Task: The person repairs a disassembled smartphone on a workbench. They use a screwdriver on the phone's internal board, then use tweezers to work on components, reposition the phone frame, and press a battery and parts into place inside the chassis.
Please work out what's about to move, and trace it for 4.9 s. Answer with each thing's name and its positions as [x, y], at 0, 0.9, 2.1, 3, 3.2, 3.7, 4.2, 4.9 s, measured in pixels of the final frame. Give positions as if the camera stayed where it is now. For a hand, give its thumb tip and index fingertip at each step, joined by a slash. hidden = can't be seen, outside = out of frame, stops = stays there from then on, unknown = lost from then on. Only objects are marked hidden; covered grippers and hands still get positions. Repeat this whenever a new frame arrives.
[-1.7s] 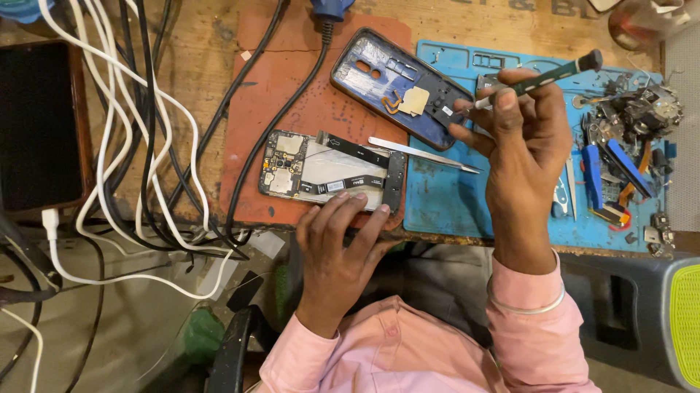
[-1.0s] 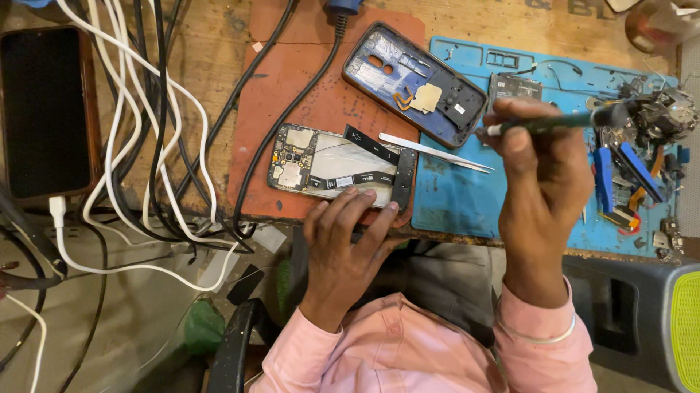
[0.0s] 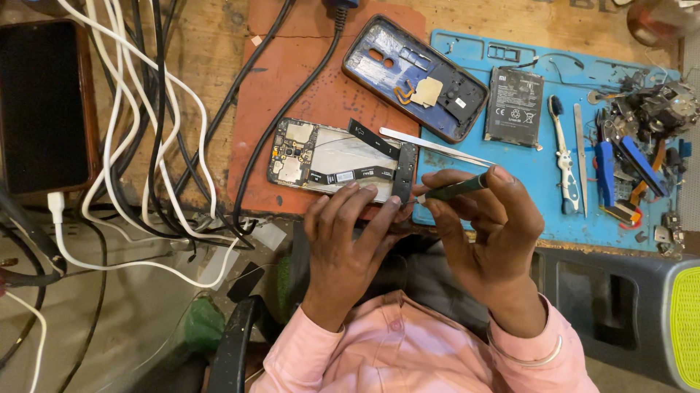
green precision screwdriver: [456, 189] [437, 190] [460, 182] [434, 196] [432, 190] [426, 199] [413, 192] [480, 120]
right hand: [438, 207]/[494, 177] [424, 215]/[454, 170] [435, 203]/[503, 159] [421, 208]/[458, 164] [418, 211]/[453, 165] [420, 213]/[447, 182] [412, 204]/[427, 174] [446, 140]/[540, 101]

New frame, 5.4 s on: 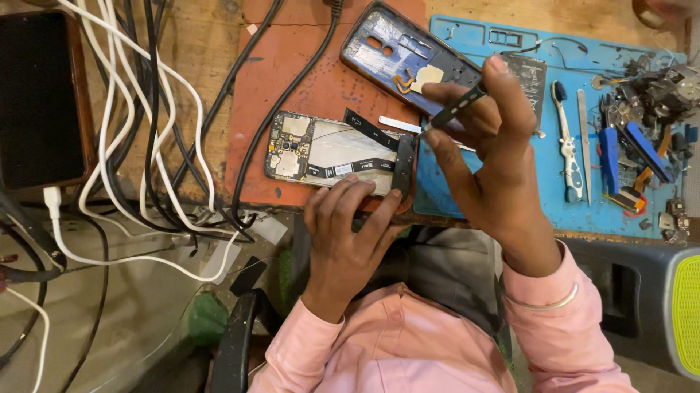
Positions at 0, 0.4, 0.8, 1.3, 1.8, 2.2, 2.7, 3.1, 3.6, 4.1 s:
green precision screwdriver: [459, 105] [452, 106] [462, 135] [452, 132] [427, 142] [434, 143] [483, 132] [454, 129] [447, 130] [467, 173]
left hand: [400, 224]/[397, 192] [403, 226]/[399, 194] [405, 222]/[399, 192] [403, 224]/[399, 193] [406, 223]/[399, 194] [410, 221]/[401, 194] [403, 218]/[401, 189] [399, 219]/[398, 190] [401, 221]/[398, 192] [397, 220]/[377, 197]
right hand: [435, 135]/[494, 83] [423, 127]/[485, 70] [431, 159]/[500, 98] [425, 161]/[491, 106] [418, 158]/[455, 110] [422, 159]/[461, 116] [445, 150]/[543, 112] [432, 159]/[491, 105] [426, 149]/[479, 101] [438, 195]/[510, 144]

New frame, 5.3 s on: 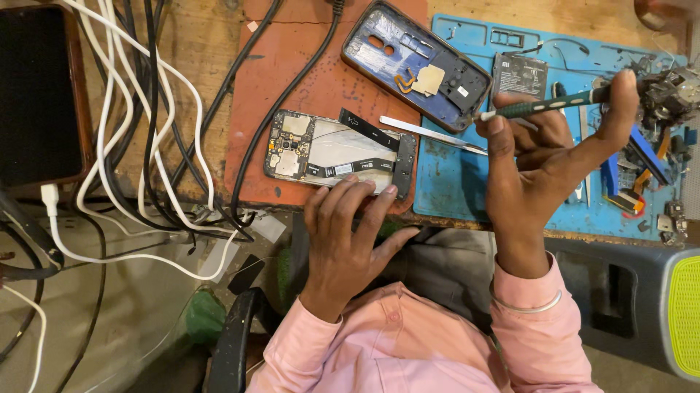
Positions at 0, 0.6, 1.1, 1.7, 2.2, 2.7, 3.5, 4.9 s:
green precision screwdriver: [544, 106] [537, 111] [487, 138] [409, 190] [419, 169] [441, 170] [480, 163] [480, 163]
open smartphone chassis: [340, 154] [347, 158] [350, 160] [350, 160] [351, 160] [353, 159] [357, 158] [356, 164]
left hand: [411, 229]/[390, 190] [369, 231]/[368, 203] [308, 223]/[313, 187] [369, 216]/[318, 180] [367, 212]/[320, 183] [372, 210]/[317, 195] [363, 222]/[320, 195] [359, 224]/[322, 204]
right hand: [497, 133]/[613, 105] [490, 149]/[598, 113] [468, 150]/[518, 140] [395, 199]/[413, 189] [401, 174]/[421, 170] [437, 180]/[465, 178] [408, 235]/[392, 207] [404, 213]/[394, 163]

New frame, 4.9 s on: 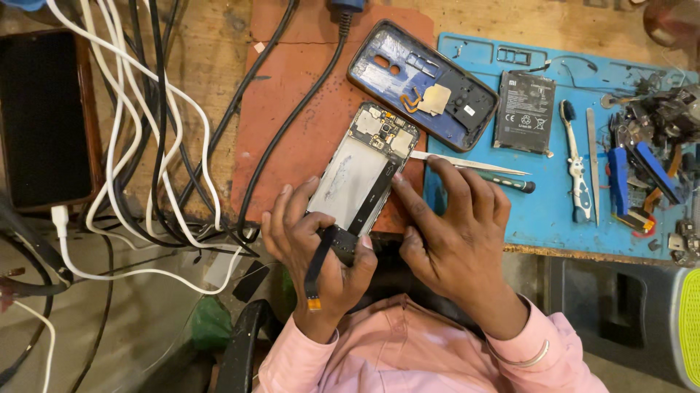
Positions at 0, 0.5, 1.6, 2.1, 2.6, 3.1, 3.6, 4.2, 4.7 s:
open smartphone chassis: [361, 178] [355, 173] [343, 150] [341, 148] [325, 159] stops
metal tweezers: [469, 164] [469, 164] [469, 164] [469, 164] [469, 164] [462, 170] [465, 165] [495, 175] [468, 183]
left hand: [364, 238]/[327, 218] [345, 227]/[307, 207] [381, 194]/[380, 161] [375, 186]/[377, 162] [349, 199]/[351, 180] [398, 234]/[372, 185] [404, 238]/[376, 182] [378, 241]/[371, 186] [378, 245]/[373, 188]
right hand: [410, 227]/[399, 177] [411, 223]/[400, 169] [409, 215]/[401, 160] [385, 235]/[390, 208] [412, 221]/[416, 205] [481, 174]/[471, 154] [493, 174]/[468, 153] [436, 178]/[433, 157] [421, 190]/[423, 174]

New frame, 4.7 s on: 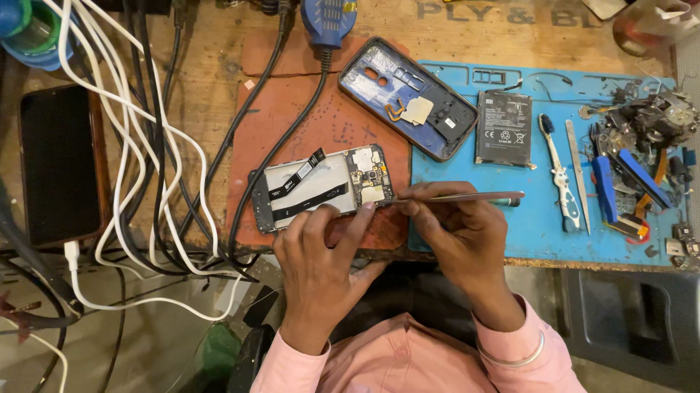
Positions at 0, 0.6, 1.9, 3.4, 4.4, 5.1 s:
left hand: [380, 264]/[369, 208] [382, 265]/[370, 209] [381, 264]/[372, 210] [388, 258]/[372, 209] [391, 253]/[359, 209] [392, 254]/[361, 210]

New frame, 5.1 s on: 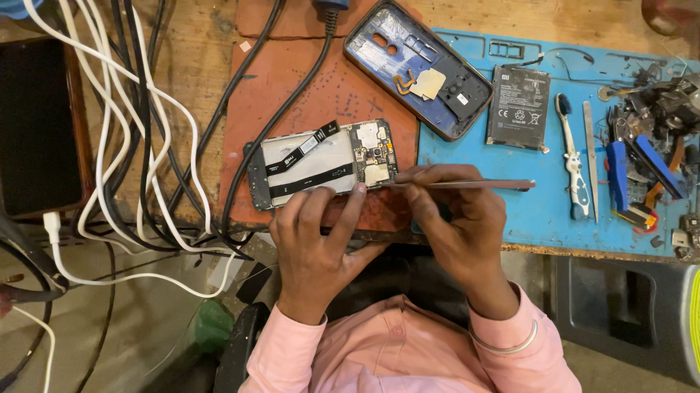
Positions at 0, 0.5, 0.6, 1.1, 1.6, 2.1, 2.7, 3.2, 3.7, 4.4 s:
metal tweezers: [456, 184] [469, 177] [475, 169] [395, 208] [469, 183] [454, 152] [446, 155] [446, 159] [447, 156] [452, 163]
right hand: [414, 190]/[423, 173] [425, 189]/[425, 160] [439, 184]/[429, 160] [392, 211]/[381, 188] [441, 182]/[427, 168] [404, 172]/[423, 151] [393, 173]/[414, 154] [397, 173]/[418, 156] stops

